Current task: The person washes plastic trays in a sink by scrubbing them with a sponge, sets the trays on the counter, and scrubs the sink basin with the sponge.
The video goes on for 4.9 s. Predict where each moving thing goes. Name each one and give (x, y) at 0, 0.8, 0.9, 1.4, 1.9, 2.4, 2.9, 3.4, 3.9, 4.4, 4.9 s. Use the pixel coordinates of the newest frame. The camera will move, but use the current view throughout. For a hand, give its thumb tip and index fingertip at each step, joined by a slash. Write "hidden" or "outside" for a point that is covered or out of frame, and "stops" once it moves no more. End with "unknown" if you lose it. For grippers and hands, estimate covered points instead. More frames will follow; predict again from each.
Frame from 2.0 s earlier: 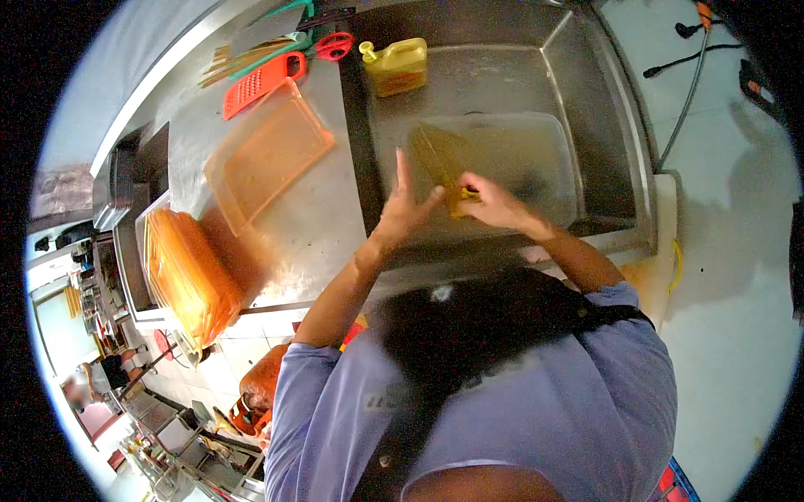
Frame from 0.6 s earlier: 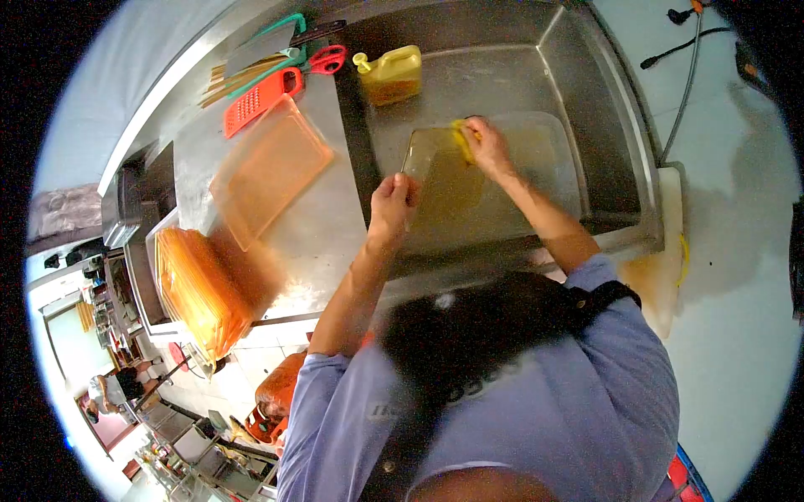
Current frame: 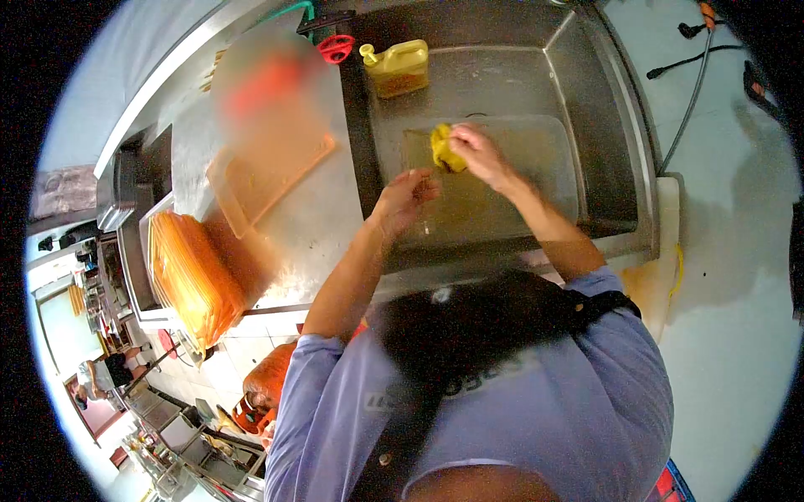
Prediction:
yellow cleaning sponge cloth: (445, 148) (475, 152) (457, 139) (516, 173) (512, 142) (488, 194) (422, 169) (505, 191) (430, 145) (487, 194) (473, 190)
translucent yellow plastic tray: (450, 195) (448, 190) (456, 193) (449, 192) (431, 156) (415, 143) (432, 133) (426, 160) (446, 168) (407, 151) (154, 312)
left hand: (411, 169)/(426, 173) (405, 175)/(413, 180) (408, 170)/(416, 179) (444, 239)/(450, 231) (427, 221)/(390, 180) (403, 204)/(388, 177) (408, 193)/(401, 164) (381, 198)/(382, 181) (404, 190)/(398, 178) (327, 219)/(319, 205) (168, 361)/(165, 371)
right hand: (451, 148)/(450, 148) (477, 144)/(474, 139) (471, 138)/(466, 131) (514, 160)/(509, 163) (500, 147)/(517, 132) (490, 191)/(490, 188) (436, 193)/(425, 181) (509, 189)/(508, 183) (433, 148)/(433, 135) (487, 184)/(488, 180) (469, 182)/(467, 177)

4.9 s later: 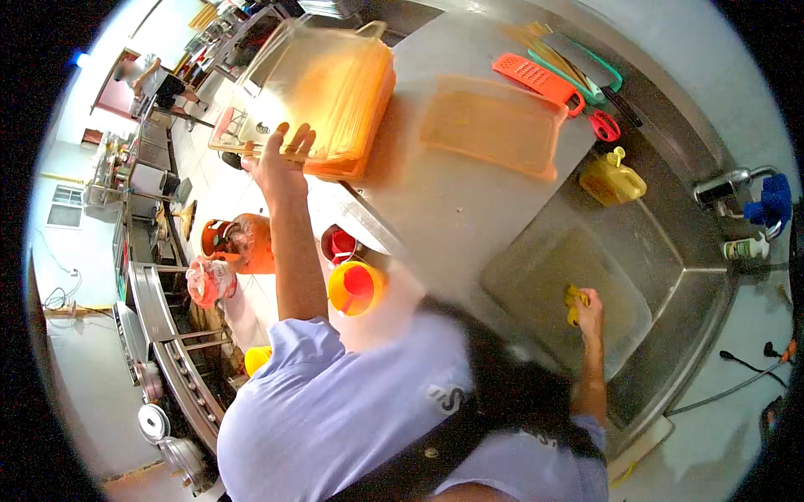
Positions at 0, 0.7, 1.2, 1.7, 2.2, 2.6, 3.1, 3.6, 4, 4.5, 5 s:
yellow cleaning sponge cloth: (574, 304) (572, 305) (569, 305) (573, 311) (572, 316) (574, 315) (568, 312) (616, 206) (626, 194) (615, 292) (605, 282)
translucent yellow plastic tray: (308, 90) (320, 107) (328, 101) stops
translucent orange plastic tray: (492, 127) (492, 127) (492, 127) (492, 127) (492, 127) (501, 127) (583, 208) (610, 224) (608, 231) (611, 200) (598, 204)
left hand: (279, 132)/(256, 134) (294, 147)/(253, 169) (303, 140)/(264, 154) (426, 143)/(408, 114) (430, 119)/(423, 114) (443, 112)/(446, 108) (555, 201)/(559, 188) (606, 242)/(613, 215) (610, 239)/(615, 213) (603, 216)/(601, 193) (584, 225)/(593, 201)
right hand: (578, 297)/(580, 292) (576, 300)/(578, 295) (572, 299)/(575, 295) (574, 303)/(578, 300) (574, 313)/(578, 310) (576, 310)/(580, 305) (565, 314)/(564, 312) (615, 224)/(618, 209) (634, 202)/(640, 190) (617, 295)/(622, 290) (613, 276)/(612, 269)

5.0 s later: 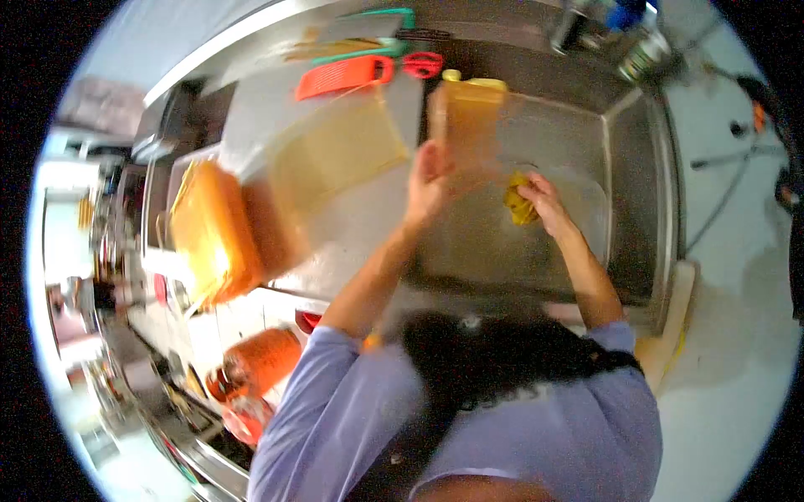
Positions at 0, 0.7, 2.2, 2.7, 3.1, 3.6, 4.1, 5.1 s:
yellow cleaning sponge cloth: (520, 200) (529, 225) (529, 210) (468, 225) (508, 238) (556, 232) (515, 197) (492, 187)
translucent orange plastic tray: (465, 136) (514, 149) (486, 197) (480, 208) (478, 216) (503, 216) (486, 222) (490, 228)
left hand: (452, 173)/(443, 146) (454, 207)/(442, 175) (458, 221)/(447, 187) (460, 200)/(457, 195) (485, 234)/(490, 206) (464, 191)/(462, 208) (471, 198)/(478, 200) (484, 192)/(494, 192)
right hand: (523, 189)/(519, 182) (532, 232)/(528, 224) (532, 197)/(528, 194) (462, 233)/(462, 215) (510, 256)/(507, 234) (553, 244)/(553, 236) (519, 208)/(523, 195) (493, 202)/(500, 192)

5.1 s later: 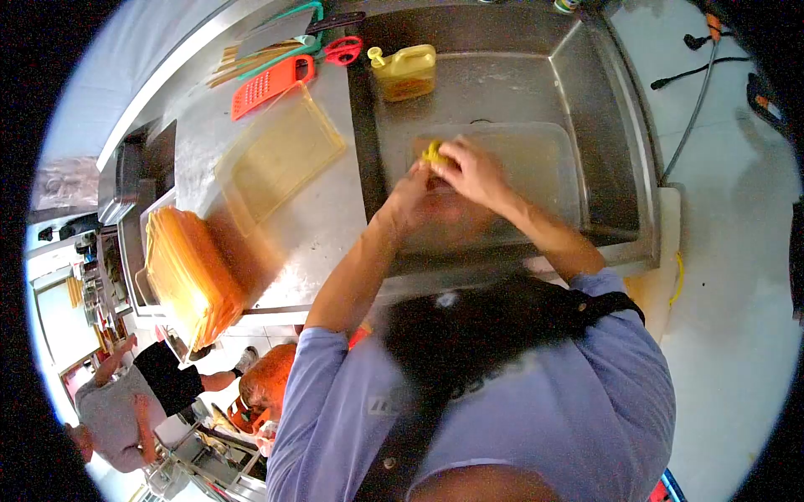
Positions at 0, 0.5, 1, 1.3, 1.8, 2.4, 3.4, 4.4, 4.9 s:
yellow cleaning sponge cloth: (435, 154) (505, 186) (484, 158) (513, 162) (471, 172) (514, 209) (497, 200) (490, 206) (490, 213)
translucent orange plastic tray: (452, 195) (442, 182) (437, 193) (453, 182) (469, 172) (458, 179) (175, 299) (172, 287) (172, 287)
left hand: (429, 162)/(441, 158) (393, 165)/(410, 168) (408, 180)/(416, 174) (404, 182)/(419, 175) (464, 184)/(460, 174) (404, 209)/(416, 183) (180, 353)/(184, 338) (242, 214)/(226, 221) (253, 212)/(250, 202)
right hand: (439, 169)/(444, 157) (504, 189)/(508, 183) (483, 151)/(485, 145) (523, 137)/(509, 145) (472, 165)/(473, 162) (510, 199)/(511, 199) (493, 192)/(494, 188) (487, 198)/(491, 195) (483, 198)/(480, 198)

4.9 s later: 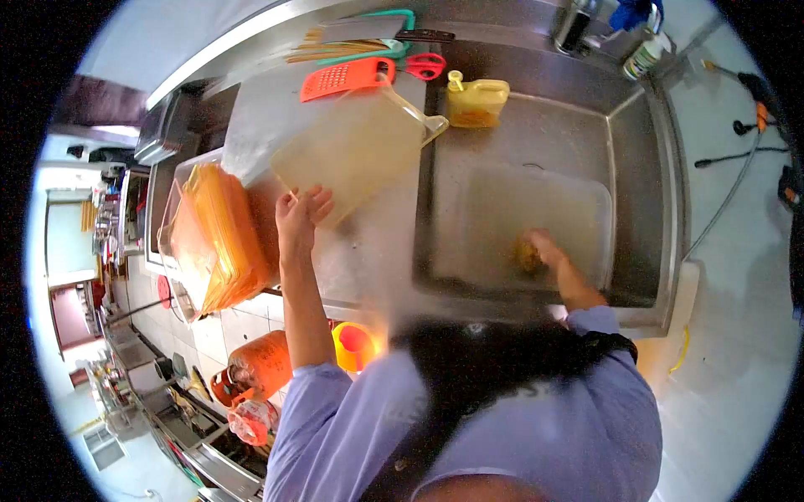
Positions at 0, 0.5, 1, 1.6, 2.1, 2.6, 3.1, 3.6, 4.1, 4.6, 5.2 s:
yellow cleaning sponge cloth: (525, 255) (495, 183) (532, 203) (470, 216) (516, 240) (502, 201) (506, 229) (499, 253) (549, 240) (537, 245) (490, 192)
translucent yellow plastic tray: (354, 153) (473, 209) (501, 231) (503, 224) (500, 225) (489, 223) (495, 227) (493, 211) (504, 226) (485, 215) (500, 236)
left hand: (310, 196)/(308, 185) (454, 218)/(450, 199) (480, 230)/(475, 220) (470, 214)/(466, 216) (481, 220)/(473, 216) (478, 238)/(468, 214) (491, 235)/(481, 218) (493, 215)/(480, 196) (498, 212)/(484, 206) (453, 186)/(460, 203) (480, 207)/(482, 212)
right hand: (523, 239)/(519, 239) (494, 195)/(493, 181) (532, 215)/(534, 202) (478, 237)/(470, 222) (513, 232)/(509, 226) (499, 216)/(498, 196) (506, 228)/(506, 218) (492, 271)/(492, 247) (547, 253)/(540, 234) (538, 227)/(534, 228) (506, 185)/(501, 178)

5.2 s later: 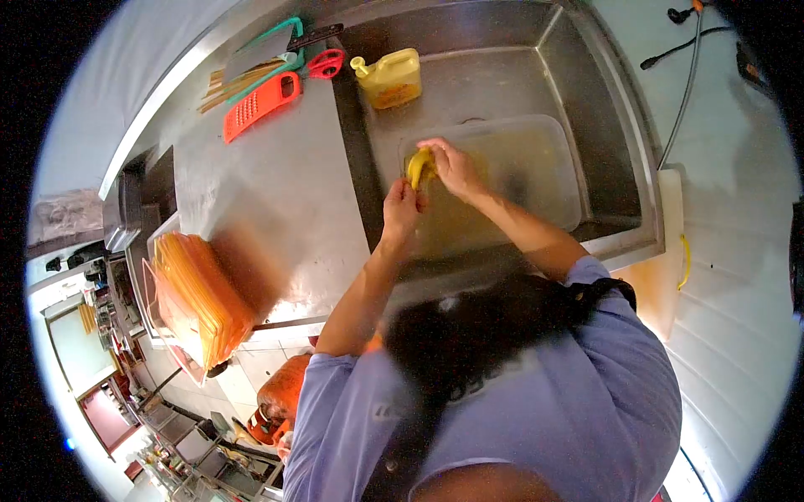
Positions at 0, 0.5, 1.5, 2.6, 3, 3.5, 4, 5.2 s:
yellow cleaning sponge cloth: (420, 166) (490, 181) (497, 197) (509, 150) (404, 216) (490, 180) (359, 180) (456, 166)
translucent yellow plastic tray: (452, 203) (444, 204) (440, 187) (479, 173) (417, 187) (391, 205) (403, 204) (413, 183)
left hand: (415, 184)/(419, 187) (406, 186)/(412, 185) (407, 188)/(418, 186) (418, 199)/(417, 190) (392, 212)/(405, 189) (355, 229)/(361, 206) (372, 229)/(368, 203) (374, 199)/(376, 186)
right hand: (432, 152)/(427, 147) (491, 182)/(491, 176) (490, 189)/(489, 179) (513, 131)/(497, 123) (426, 237)/(414, 226) (487, 173)/(482, 158) (375, 214)/(347, 207) (453, 166)/(457, 151)

